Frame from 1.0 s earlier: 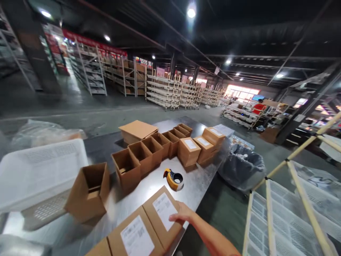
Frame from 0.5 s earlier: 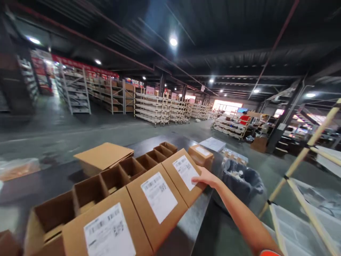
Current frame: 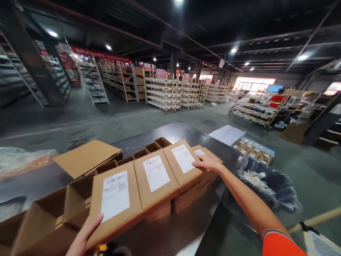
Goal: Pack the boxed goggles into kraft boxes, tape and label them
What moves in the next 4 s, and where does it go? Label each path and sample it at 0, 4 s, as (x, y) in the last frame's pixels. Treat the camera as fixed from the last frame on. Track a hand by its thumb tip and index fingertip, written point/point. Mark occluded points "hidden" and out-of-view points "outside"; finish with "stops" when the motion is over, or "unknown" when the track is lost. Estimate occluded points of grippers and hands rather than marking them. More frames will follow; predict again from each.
row of sealed, labelled kraft boxes: (156, 179) (194, 172)
right hand: (192, 163)/(190, 160) (221, 156)/(214, 158)

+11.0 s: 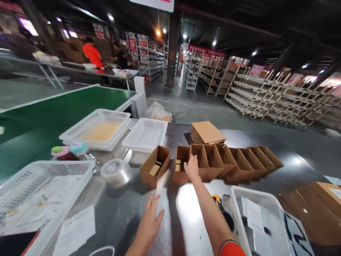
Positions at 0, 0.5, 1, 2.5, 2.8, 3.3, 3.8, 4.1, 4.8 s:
open kraft box: (156, 166) (150, 183) outside outside (178, 255) stops
open kraft box: (182, 164) (169, 174) (157, 220) (166, 211) stops
open kraft box: (199, 159) (184, 163) (164, 189) (163, 186) stops
strip of shipping labels: (254, 215) (254, 215) (254, 215) (249, 229) outside (203, 232) (179, 226) (174, 235) (167, 243)
left hand: (159, 207)/(158, 196) (159, 197)/(165, 200) outside outside/(160, 252) outside outside outside outside unknown
right hand: (187, 164)/(190, 157) (172, 171)/(177, 166) (164, 246)/(162, 199) (262, 239)/(252, 226) outside (208, 239)/(214, 223) (181, 236)/(195, 214) (176, 243)/(190, 222) outside/(186, 243)

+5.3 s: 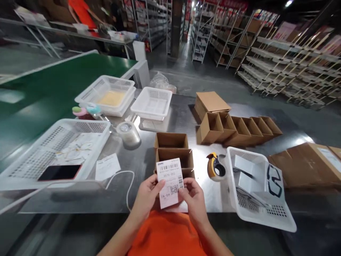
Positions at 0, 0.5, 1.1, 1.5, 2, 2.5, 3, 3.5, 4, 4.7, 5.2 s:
strip of shipping labels: (170, 183) (166, 185) (154, 185) (149, 182) (145, 179) (154, 184) (145, 174) (144, 172) (161, 181) (173, 169) (167, 169)
left hand: (168, 178)/(167, 178) (163, 180)/(160, 184) (154, 180)/(155, 177) (147, 178)/(145, 184) (134, 167)/(140, 172) (140, 167)/(140, 164) (135, 170)/(137, 161) (121, 185)/(114, 190) (126, 195)/(122, 207) (144, 197)/(150, 199) (145, 184)/(147, 179)
right hand: (178, 187)/(181, 184) (174, 191)/(178, 184) (163, 190)/(168, 181) (158, 187)/(163, 181) (164, 187)/(167, 188) (181, 189)/(179, 186) (165, 175)/(163, 174) (195, 157)/(192, 153) (225, 152)/(224, 150) (214, 148)/(214, 141) (199, 149)/(200, 144)

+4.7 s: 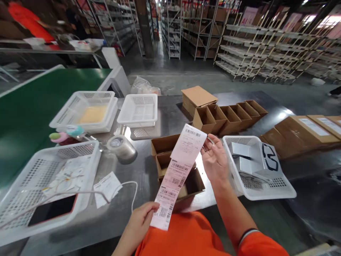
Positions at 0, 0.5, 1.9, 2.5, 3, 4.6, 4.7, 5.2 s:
open kraft box: (191, 186) (191, 186) (191, 186) (191, 186) (191, 186) (173, 189) (171, 188) (167, 189)
strip of shipping labels: (177, 174) (174, 175) hidden (139, 170) stops
white goggles box: (270, 157) (270, 157) (270, 157) (270, 157) (264, 150) hidden (184, 172) (177, 182)
left hand: (155, 209)/(161, 209) (152, 195)/(153, 189) unknown
right hand: (212, 143)/(211, 136) (198, 148)/(198, 142) (214, 169)/(214, 171) (256, 168)/(260, 166) (254, 156)/(273, 151) unknown

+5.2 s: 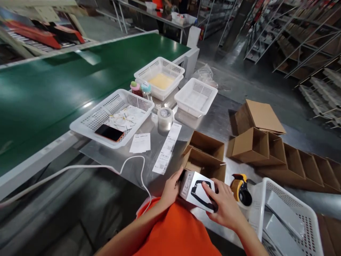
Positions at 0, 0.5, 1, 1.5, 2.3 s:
open kraft box: (184, 186) (196, 195) (198, 193) (198, 193) (193, 198)
white goggles box: (199, 191) (194, 187) (193, 186) (193, 187) (192, 194)
left hand: (178, 183)/(183, 168) (182, 177)/(184, 168) (181, 177)/(184, 168) (181, 178)/(183, 169) (178, 182)/(176, 174)
right hand: (210, 208)/(201, 183) (199, 203)/(196, 182) (197, 196)/(190, 183) (200, 199)/(191, 188) (275, 243)/(287, 227)

